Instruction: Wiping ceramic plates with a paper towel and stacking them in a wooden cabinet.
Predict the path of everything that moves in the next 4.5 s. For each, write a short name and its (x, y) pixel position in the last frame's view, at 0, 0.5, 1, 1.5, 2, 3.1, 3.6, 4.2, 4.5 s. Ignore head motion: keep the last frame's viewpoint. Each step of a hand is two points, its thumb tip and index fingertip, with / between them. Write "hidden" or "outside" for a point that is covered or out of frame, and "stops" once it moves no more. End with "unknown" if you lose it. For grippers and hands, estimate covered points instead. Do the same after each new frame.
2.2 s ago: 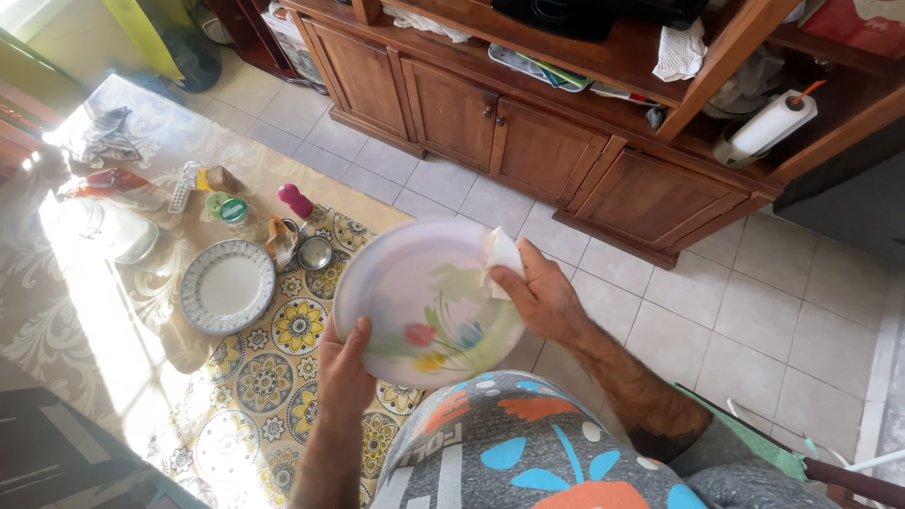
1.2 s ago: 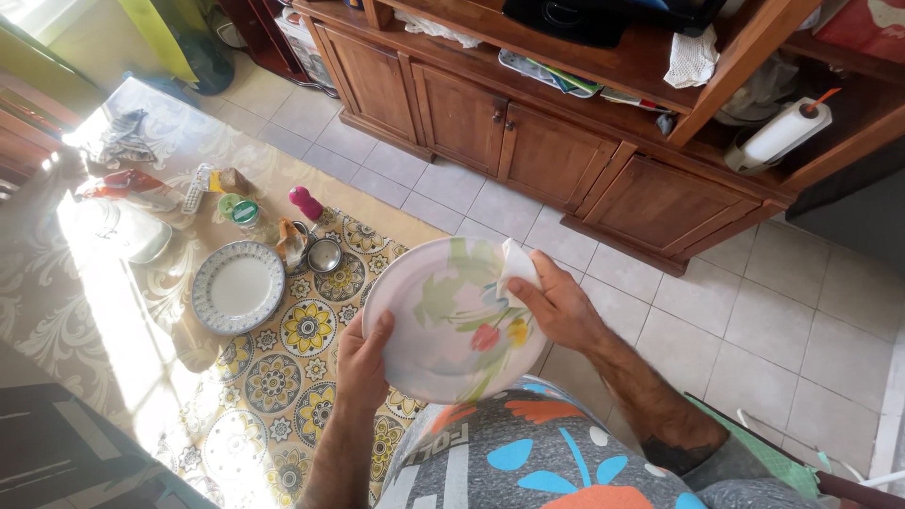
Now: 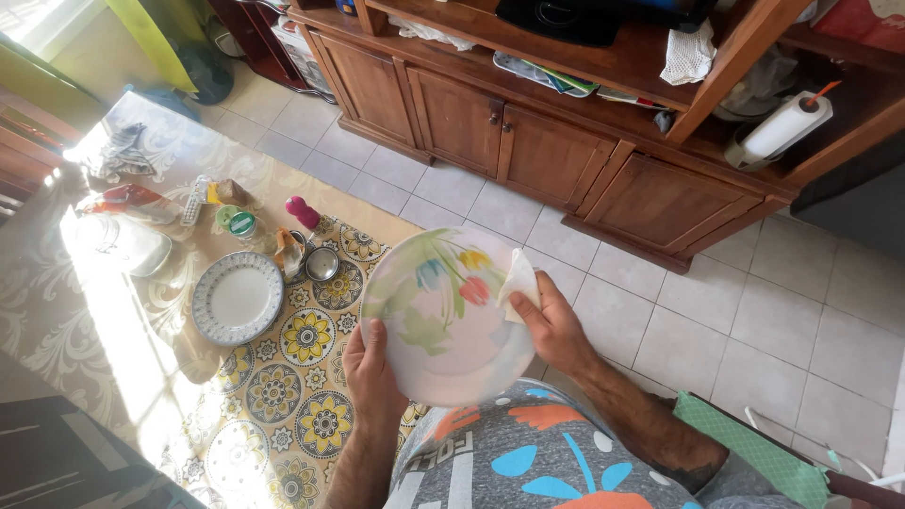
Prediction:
white plate with tulip pattern: (451, 317) (468, 338) (487, 362) (440, 304) (464, 323) (465, 334) (467, 328) (485, 329) (472, 334)
folded white paper towel: (520, 283) (526, 294) (520, 290) (558, 264) (509, 276) (483, 270) (508, 264) (431, 320) (478, 258)
left hand: (379, 323)/(396, 310) (390, 388)/(359, 301) (423, 387)/(450, 385) (377, 351)/(385, 325) (403, 353)/(416, 332) (449, 376)/(437, 337) (446, 367)/(437, 333) (454, 366)/(446, 330) (453, 365)/(445, 330)
right hand: (513, 295)/(506, 282) (527, 292)/(510, 287) (544, 288)/(525, 303) (568, 274)/(556, 266) (528, 293)/(521, 244) (483, 288)/(479, 241) (498, 308)/(490, 257) (439, 356)/(410, 333) (485, 295)/(452, 263)

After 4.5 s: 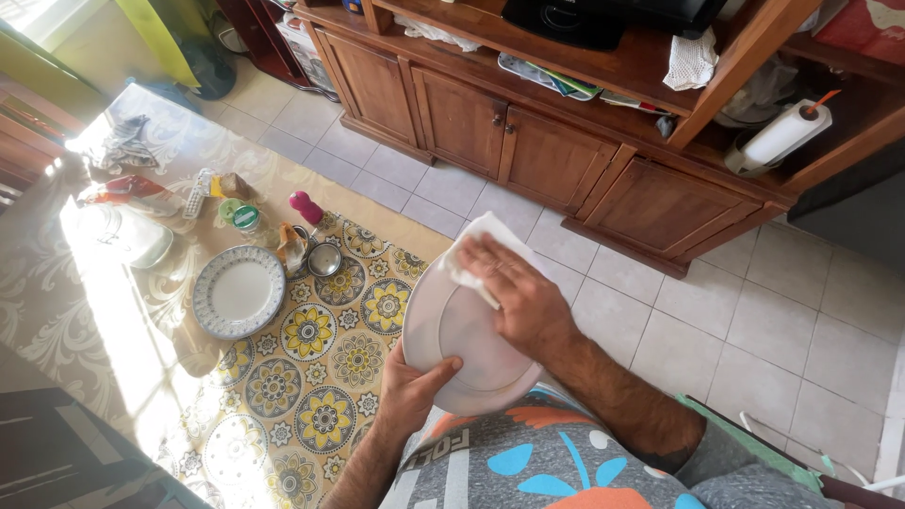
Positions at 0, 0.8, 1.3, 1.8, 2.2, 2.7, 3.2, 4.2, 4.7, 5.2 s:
white plate with tulip pattern: (477, 331) (473, 315) (421, 288) (436, 300) (465, 330) (452, 305) (421, 290) (446, 319) (447, 327) (331, 323)
folded white paper towel: (485, 254) (437, 344) (488, 321) (526, 259) (475, 245) (421, 337) (494, 310) (488, 339) (483, 271) (479, 337)
left hand: (457, 361)/(449, 326) (381, 330)/(419, 313) (340, 328)/(364, 302) (347, 327)/(371, 302) (386, 327)/(412, 306) (356, 323)/(397, 303) (339, 322)/(361, 299) (366, 328)/(389, 316) (374, 331)/(396, 318) (289, 360)/(281, 345)
right hand: (491, 292)/(460, 259) (450, 393)/(419, 366) (496, 370)/(469, 344) (543, 292)/(508, 255) (488, 286)/(448, 250) (440, 387)/(406, 362) (510, 360)/(478, 337) (492, 365)/(458, 352) (472, 306)/(448, 278) (497, 350)/(467, 331)

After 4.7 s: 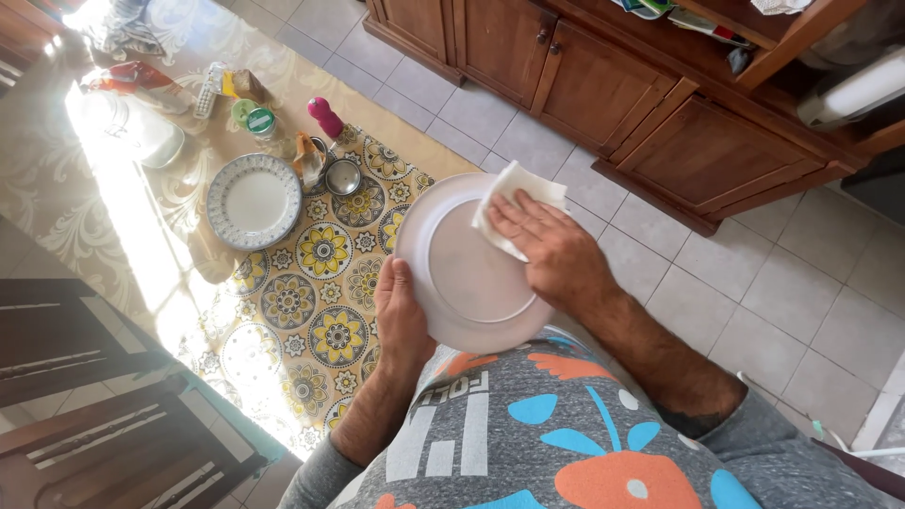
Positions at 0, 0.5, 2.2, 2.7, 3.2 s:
white plate with tulip pattern: (478, 263) (357, 246) (578, 263) (704, 269) (802, 280)
folded white paper towel: (519, 208) (501, 276) (421, 252) stops
left hand: (401, 260)/(424, 249) (312, 281)/(304, 265) unknown
right hand: (510, 244)/(488, 211) (522, 292)/(493, 269) (668, 268)/(642, 249) (803, 298)/(772, 272) outside/(876, 282)

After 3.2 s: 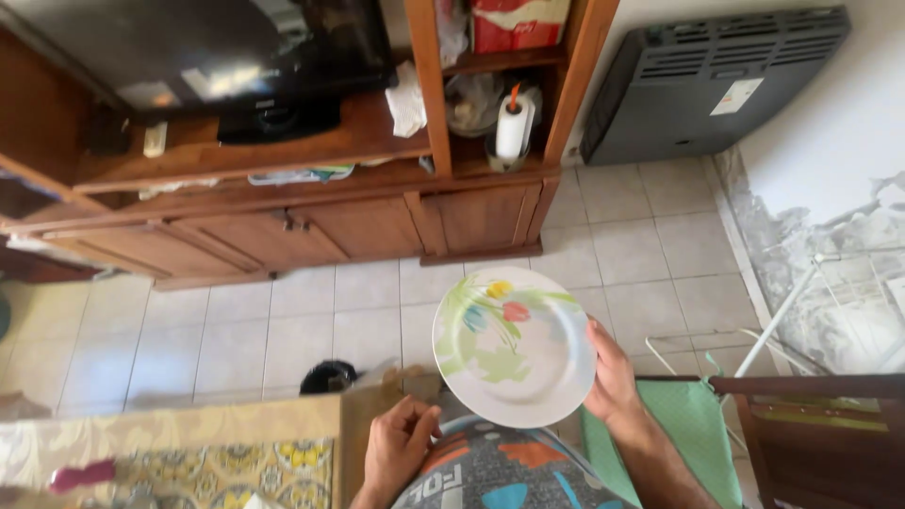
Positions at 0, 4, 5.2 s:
white plate with tulip pattern: (515, 346) outside outside
left hand: (435, 410)/(431, 421) (431, 208)/(426, 219) (433, 201)/(430, 211)
right hand: (590, 323)/(560, 310) outside outside

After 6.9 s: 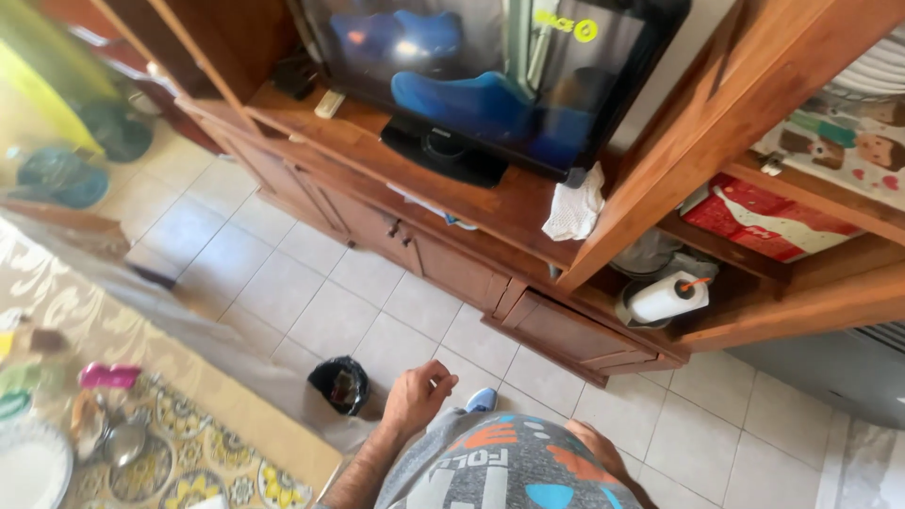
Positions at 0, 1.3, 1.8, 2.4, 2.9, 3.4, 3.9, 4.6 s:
folded white paper towel: (209, 503) (209, 503) (209, 503) (209, 503) (209, 503) outside outside outside
cream plate with grey star-patterned rim: (25, 469) (25, 469) (29, 470) outside outside outside outside outside
left hand: (454, 381)/(444, 385) outside outside outside outside outside outside outside
right hand: (565, 439)/(566, 438) outside outside outside outside/(245, 505) outside outside outside

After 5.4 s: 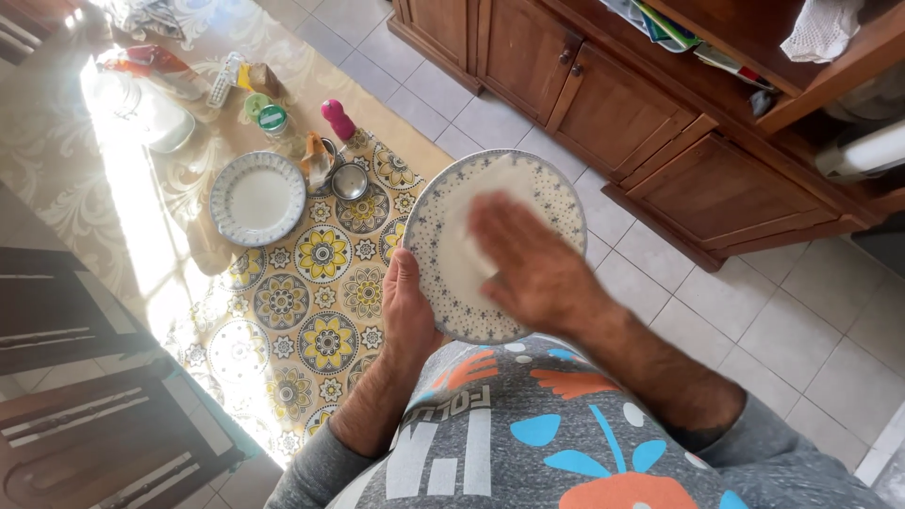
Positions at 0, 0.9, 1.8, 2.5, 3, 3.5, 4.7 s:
folded white paper towel: (492, 215) (458, 278) (422, 274) (522, 216) (421, 251) (447, 251) (480, 250)
cream plate with grey star-patterned rim: (493, 246) (466, 245) (494, 267) (447, 247) (490, 263) (481, 259) (415, 240)
left hand: (401, 252)/(435, 231) (387, 241)/(413, 225) (363, 265)/(439, 243) (360, 250)/(392, 226) (370, 258)/(418, 238) (389, 255)/(419, 234) (322, 259)/(356, 230)
right hand: (479, 284)/(476, 214) (459, 366)/(436, 286) (436, 365)/(410, 288) (510, 292)/(508, 223) (434, 342)/(420, 260) (451, 329)/(433, 254) (488, 316)/(472, 254)

